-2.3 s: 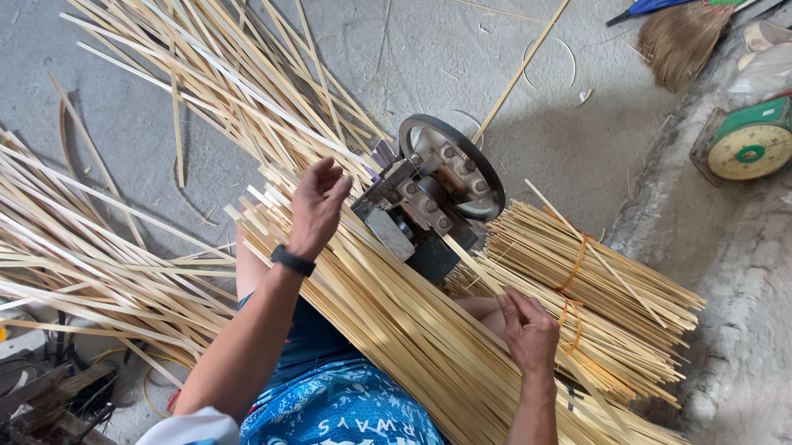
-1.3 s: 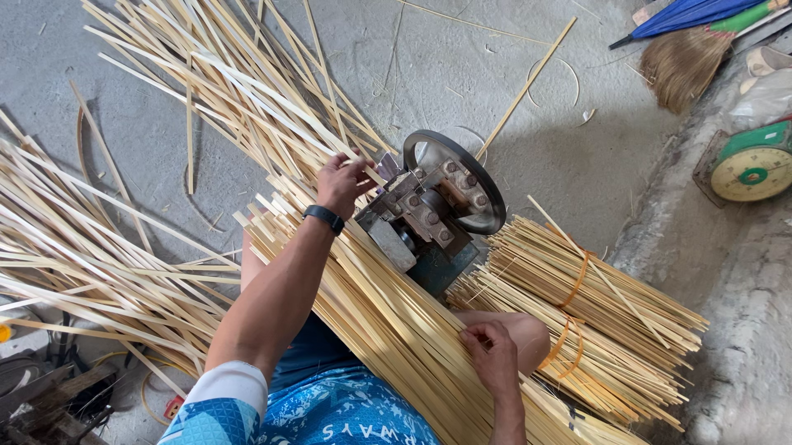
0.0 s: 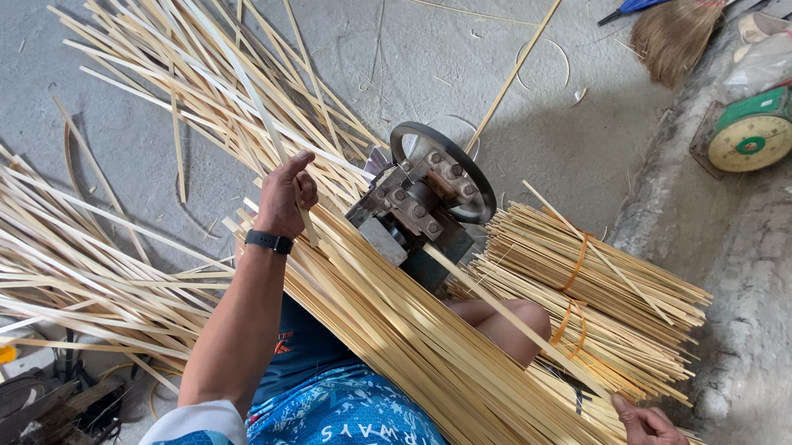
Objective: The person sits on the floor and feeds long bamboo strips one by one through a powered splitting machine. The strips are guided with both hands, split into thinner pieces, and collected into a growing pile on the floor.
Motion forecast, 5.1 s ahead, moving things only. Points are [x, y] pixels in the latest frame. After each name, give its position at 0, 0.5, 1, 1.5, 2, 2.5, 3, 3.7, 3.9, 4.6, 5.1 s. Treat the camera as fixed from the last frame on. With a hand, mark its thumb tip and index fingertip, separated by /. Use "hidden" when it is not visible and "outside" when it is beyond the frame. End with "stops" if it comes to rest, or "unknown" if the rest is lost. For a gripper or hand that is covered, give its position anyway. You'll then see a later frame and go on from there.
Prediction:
bamboo strip: [257, 105] [274, 95] [292, 106] [282, 84] hidden hidden hidden hidden hidden hidden hidden
bamboo strip: [544, 346] [525, 326] [455, 256] [271, 112] [150, 73] hidden hidden hidden hidden hidden hidden
bamboo strip: hidden hidden hidden hidden [491, 332] [543, 333] [550, 343] [423, 225] [344, 157] [247, 82] [243, 82]
left hand: [305, 155]/[311, 161] [339, 157]/[333, 156] [353, 154]/[353, 160] [339, 140]/[332, 135] [209, 105]/[213, 126] [143, 321]/[100, 344] [202, 198]/[160, 179] [356, 160]/[361, 159] [359, 155]/[362, 155] [254, 122]/[271, 120] [272, 108]/[248, 113]
right hand: [616, 393]/[622, 412] [557, 356]/[564, 360] [525, 334]/[533, 350] [472, 337]/[477, 334] [509, 349]/[512, 343] [629, 402]/[632, 420] [614, 398]/[620, 408] [527, 341]/[527, 351] [485, 336]/[486, 334] [472, 342]/[474, 336] [504, 357]/[508, 353]

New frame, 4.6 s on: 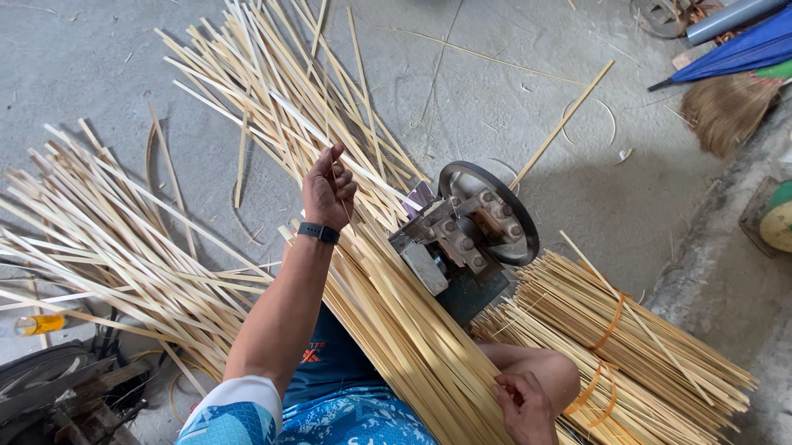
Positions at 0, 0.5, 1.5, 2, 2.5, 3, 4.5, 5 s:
bamboo strip: hidden [507, 381] [558, 379] [460, 258] [365, 132] [197, 136] [454, 274] [536, 156]
left hand: [326, 146]/[340, 146] [341, 135]/[318, 137] [399, 184]/[393, 176] [414, 175]/[419, 173] [395, 160]/[398, 153] [215, 177]/[233, 176] [211, 256]/[232, 269] [308, 261]/[328, 271]
right hand: [495, 386]/[499, 379] [528, 407]/[532, 403] [585, 412]/[592, 419] [565, 381]/[570, 387] [488, 371]/[492, 368] [533, 395]/[540, 391] [671, 370]/[672, 371] [623, 350]/[598, 351]

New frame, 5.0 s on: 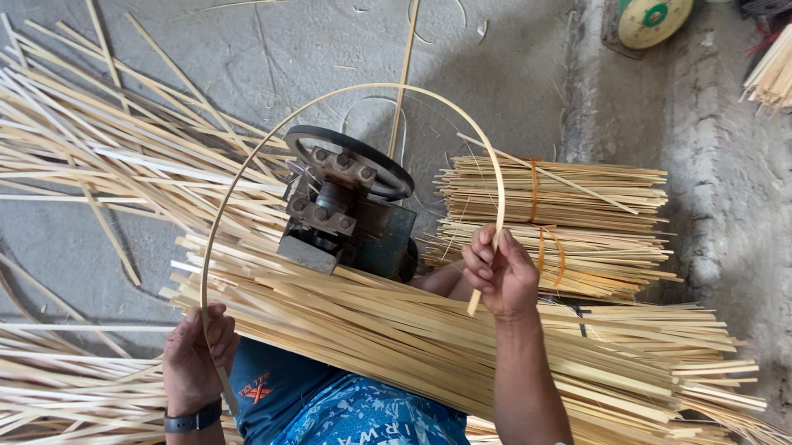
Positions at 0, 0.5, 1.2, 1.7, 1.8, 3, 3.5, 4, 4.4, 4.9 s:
bamboo strip: [340, 90] [197, 105] hidden hidden hidden hidden hidden hidden hidden hidden
bamboo strip: hidden hidden [446, 292] [501, 283] [475, 266] [108, 149] [101, 156] hidden hidden hidden
bamboo strip: hidden hidden hidden hidden hidden hidden hidden [512, 280] [418, 244] [288, 194]
left hand: [190, 315]/[221, 311] [93, 333]/[124, 334] [156, 385]/[119, 429] [179, 250]/[149, 241] [205, 226]/[187, 213] [148, 184]/[163, 173] [140, 207]/[157, 203] [192, 189]/[169, 186] [250, 181]/[242, 172] [252, 168]/[258, 160]
right hand: [507, 231]/[487, 244] [500, 240]/[445, 220] [471, 287]/[473, 290] [440, 258]/[448, 256] [440, 256]/[449, 257] [436, 300]/[439, 296] [480, 299]/[483, 297] [528, 286]/[544, 290] [476, 271]/[484, 270] [467, 262]/[476, 263]

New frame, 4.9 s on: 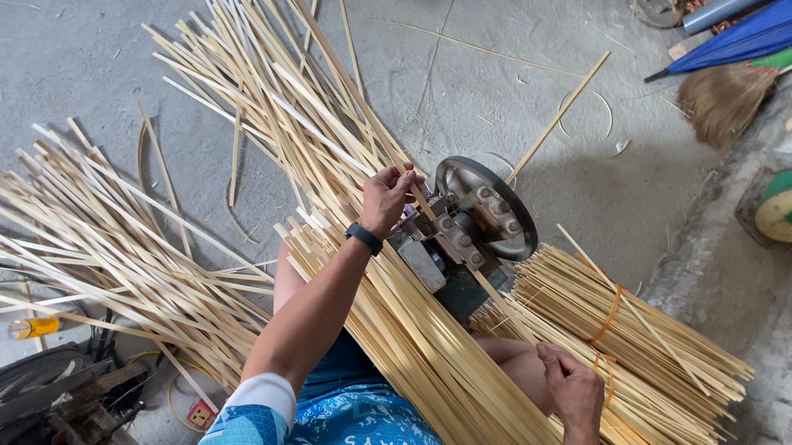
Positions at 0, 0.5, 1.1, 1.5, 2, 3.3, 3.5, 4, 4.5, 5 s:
bamboo strip: [423, 204] [332, 106] [80, 188] hidden hidden hidden hidden hidden hidden hidden
bamboo strip: hidden hidden hidden [552, 392] [570, 393] [339, 135] [322, 119] [320, 100] hidden hidden
bamboo strip: hidden hidden hidden hidden hidden hidden hidden [555, 398] [567, 389] [492, 297]
left hand: [411, 169]/[414, 165] [372, 143]/[376, 134] [159, 272]/[177, 278] [223, 244]/[176, 241] [319, 183]/[315, 174] [397, 177]/[395, 171] [368, 158]/[369, 150] [335, 136]/[342, 139] [384, 163]/[382, 163] [401, 177]/[393, 182]
right hand: [542, 348]/[546, 353] [491, 366]/[494, 360] [497, 362]/[497, 355] [596, 427]/[603, 427] outside [487, 361]/[488, 358] [494, 368]/[494, 364] outside [602, 425]/outside [544, 360]/[548, 370]

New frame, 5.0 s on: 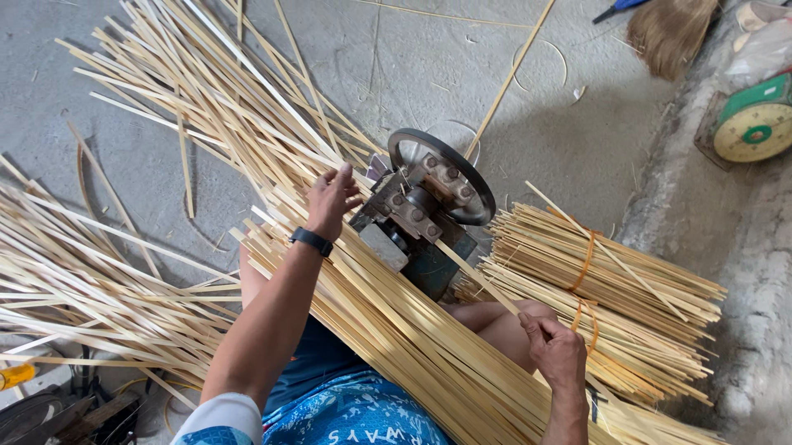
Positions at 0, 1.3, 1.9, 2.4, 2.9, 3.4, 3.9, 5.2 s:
bamboo strip: [464, 266] [239, 104] [228, 119] hidden hidden hidden hidden hidden
bamboo strip: hidden hidden [548, 323] [529, 359] [515, 291] [507, 96] [481, 67] hidden
left hand: [349, 161]/[345, 166] [250, 146]/[264, 140] [240, 159]/[258, 154] [310, 174]/[272, 141] [392, 281]/[401, 261] [249, 220]/[252, 210] [237, 220]/[254, 220] [324, 266]/[301, 230]
right hand: [521, 318]/[527, 327] [503, 342]/[507, 336] [563, 358]/[566, 362] [591, 398]/[597, 401] [634, 381]/[639, 378] [660, 359]/[624, 364] [641, 338]/[608, 324] [443, 335]/[466, 315]

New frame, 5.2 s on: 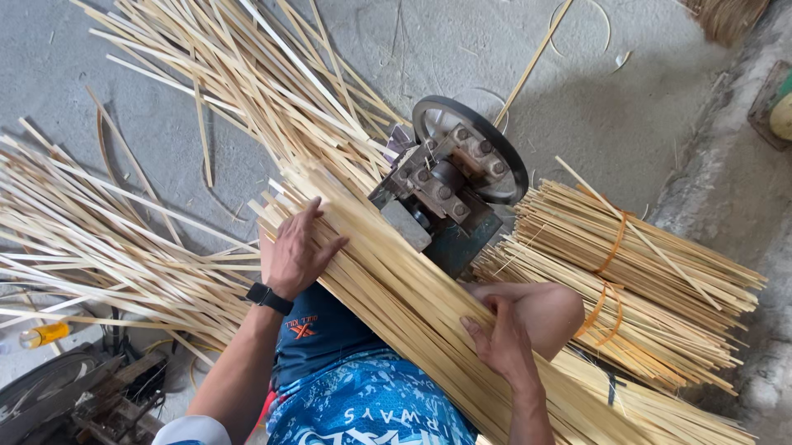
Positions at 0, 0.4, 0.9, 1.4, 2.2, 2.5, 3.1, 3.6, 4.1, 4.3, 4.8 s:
large bundle of flat bamboo strips: [433, 319] [433, 319] [433, 319] [433, 310] [442, 314] [444, 317] [461, 328] stops
bamboo strip: hidden hidden hidden hidden hidden hidden [545, 308] [579, 329] [502, 256] [467, 226] [313, 103]
left hand: [344, 242]/[320, 204] [317, 253]/[260, 224] [319, 268]/[288, 257] [381, 291]/[393, 296] [377, 269]/[370, 287] [379, 268]/[370, 284] [368, 240]/[377, 233] [365, 211]/[363, 223] [378, 126]/[376, 117] [381, 123]/[389, 124] [313, 89]/[324, 87]
right hand: [464, 317]/[489, 297] [455, 329]/[485, 287] [406, 376]/[432, 317] [414, 363]/[427, 318] [456, 299]/[463, 285] [454, 305]/[457, 292] [532, 311]/[534, 298] [512, 274]/[521, 270] [522, 277]/[527, 275] [520, 274]/[526, 272] [464, 298]/[470, 291]

